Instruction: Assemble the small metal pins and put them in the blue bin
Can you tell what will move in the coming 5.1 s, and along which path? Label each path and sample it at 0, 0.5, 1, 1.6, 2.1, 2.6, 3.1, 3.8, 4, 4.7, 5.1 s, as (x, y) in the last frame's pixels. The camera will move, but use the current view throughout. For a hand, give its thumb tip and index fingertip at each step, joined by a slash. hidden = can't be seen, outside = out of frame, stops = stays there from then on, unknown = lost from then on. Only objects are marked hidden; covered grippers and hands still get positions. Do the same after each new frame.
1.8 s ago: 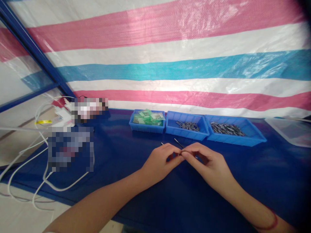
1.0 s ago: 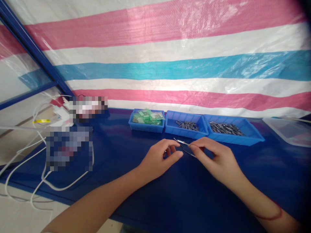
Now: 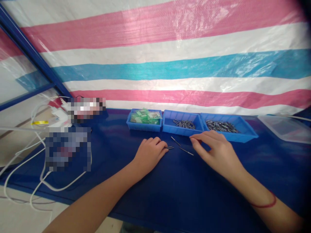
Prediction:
thin metal pin: (169, 148) (176, 146) (178, 149) (176, 149) hidden hidden hidden hidden hidden hidden hidden
thin metal pin: hidden hidden hidden hidden (166, 149) (167, 150) (169, 150) (166, 142) (165, 143) (166, 147) (165, 143)
left hand: (168, 150)/(165, 149) (172, 147)/(173, 148) (180, 155)/(181, 156) (179, 153)/(178, 151) (169, 152)/(166, 143) (164, 149)/(163, 150) (165, 151)/(165, 150) (167, 145)/(167, 145) (168, 146)/(167, 145) (170, 150)/(172, 149) (169, 146)/(168, 145)
right hand: (193, 141)/(191, 141) (180, 151)/(178, 146) (181, 151)/(180, 150) (183, 152)/(179, 152) (231, 123)/(227, 126) (209, 131)/(209, 131) (177, 156)/(173, 154) (167, 141)/(166, 142) (168, 143)/(167, 144) (172, 146)/(169, 145) (172, 146)/(170, 151)

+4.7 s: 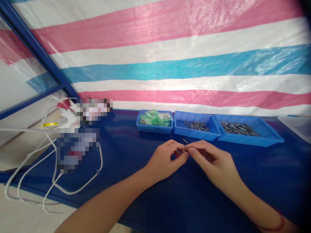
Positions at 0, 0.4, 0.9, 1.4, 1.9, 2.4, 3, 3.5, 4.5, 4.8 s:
thin metal pin: hidden hidden (181, 152) (183, 150) (190, 147) (187, 150) (236, 115) hidden hidden hidden
left hand: (189, 155)/(190, 154) (187, 150)/(185, 149) (182, 158)/(181, 152) (179, 151)/(180, 153) (188, 152)/(188, 151) (192, 154)/(188, 154) (191, 159)/(194, 150) (194, 163)/(198, 158) (181, 151)/(189, 147) (188, 150)/(193, 145)
right hand: (191, 151)/(186, 149) (191, 151)/(188, 155) unknown

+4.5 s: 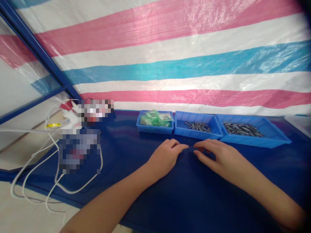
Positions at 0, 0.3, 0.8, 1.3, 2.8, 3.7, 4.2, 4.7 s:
thin metal pin: hidden hidden hidden hidden (188, 151) (185, 153) (185, 151) (219, 122)
left hand: (181, 152)/(189, 148) (187, 152)/(193, 146) (193, 156)/(193, 156) (189, 151)/(188, 149) (190, 159)/(191, 156) (196, 160)/(194, 161) (191, 155)/(185, 154) (188, 153)/(187, 156)
right hand: (195, 153)/(193, 150) (193, 150)/(189, 151) (191, 151)/(189, 152) (194, 150)/(189, 150) (194, 152)/(192, 155) (189, 154)/(187, 155) (195, 153)/(190, 151) (225, 131)/(222, 134)

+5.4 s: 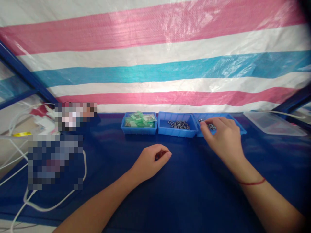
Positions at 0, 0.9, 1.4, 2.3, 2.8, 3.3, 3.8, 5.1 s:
small blue plastic bin: (139, 126) (139, 126) (139, 126) (139, 127) (138, 134) (140, 139) (141, 141) (188, 150)
pile of small green plastic bags: (140, 120) (140, 120) (140, 120) (139, 120) (139, 128) (141, 134) (145, 136) (170, 153)
left hand: (171, 154)/(170, 158) (188, 191)/(189, 167) (187, 190)/(191, 168) (150, 139)/(150, 128) (149, 142)/(148, 134) (146, 138)/(146, 124) (149, 142)/(146, 127) (173, 170)/(166, 133)
right hand: (202, 124)/(204, 125) (155, 173)/(151, 171) unknown

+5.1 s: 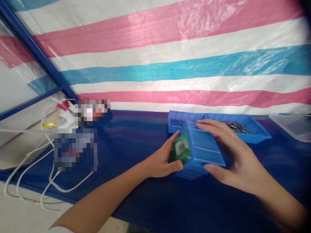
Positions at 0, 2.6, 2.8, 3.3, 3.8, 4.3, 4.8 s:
small blue plastic bin: (200, 148) (254, 150) (207, 133) (143, 119) (151, 119) (153, 119) (150, 120)
pile of small green plastic bags: (181, 149) (197, 182) (197, 182) (185, 166) (185, 164) (183, 163) (181, 162)
left hand: (183, 164)/(177, 130) (228, 198)/(214, 162) (192, 165)/(187, 156) (137, 127)/(139, 123) (144, 126)/(146, 123) (153, 132)/(156, 121) (184, 187)/(182, 153)
right hand: (200, 161)/(198, 128) (234, 191)/(309, 119) (238, 196)/(267, 104) (201, 206)/(182, 149) (193, 198)/(177, 152) (192, 192)/(181, 146) (190, 177)/(178, 156)

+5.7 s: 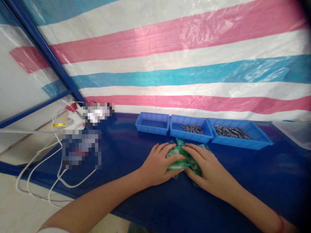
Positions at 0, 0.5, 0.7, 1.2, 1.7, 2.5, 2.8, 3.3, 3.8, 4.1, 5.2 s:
pile of small green plastic bags: (181, 160) (183, 159) (182, 159) (179, 158) (180, 161) (180, 162) (180, 160) (181, 161) (184, 163) (184, 165) (189, 165)
medium blue bin of metal parts: (191, 129) (191, 129) (191, 129) (191, 129) (191, 129) (191, 129) (191, 129) (191, 129) (191, 129) (191, 129) (194, 116)
left hand: (182, 173)/(184, 159) (178, 170)/(190, 167) (186, 183)/(190, 163) (181, 177)/(183, 154) (181, 183)/(185, 159) (183, 187)/(183, 154) (176, 174)/(181, 153) (180, 173)/(180, 156) (172, 185)/(179, 158) (182, 193)/(187, 160) (177, 164)/(178, 148)
right hand: (188, 168)/(182, 149) (184, 170)/(181, 147) (185, 169)/(182, 147) (188, 165)/(183, 151) (183, 175)/(180, 155) (185, 174)/(182, 151) (184, 171)/(183, 151) (188, 164)/(184, 150) (204, 194)/(192, 156) (195, 190)/(186, 158) (209, 132)/(205, 123)

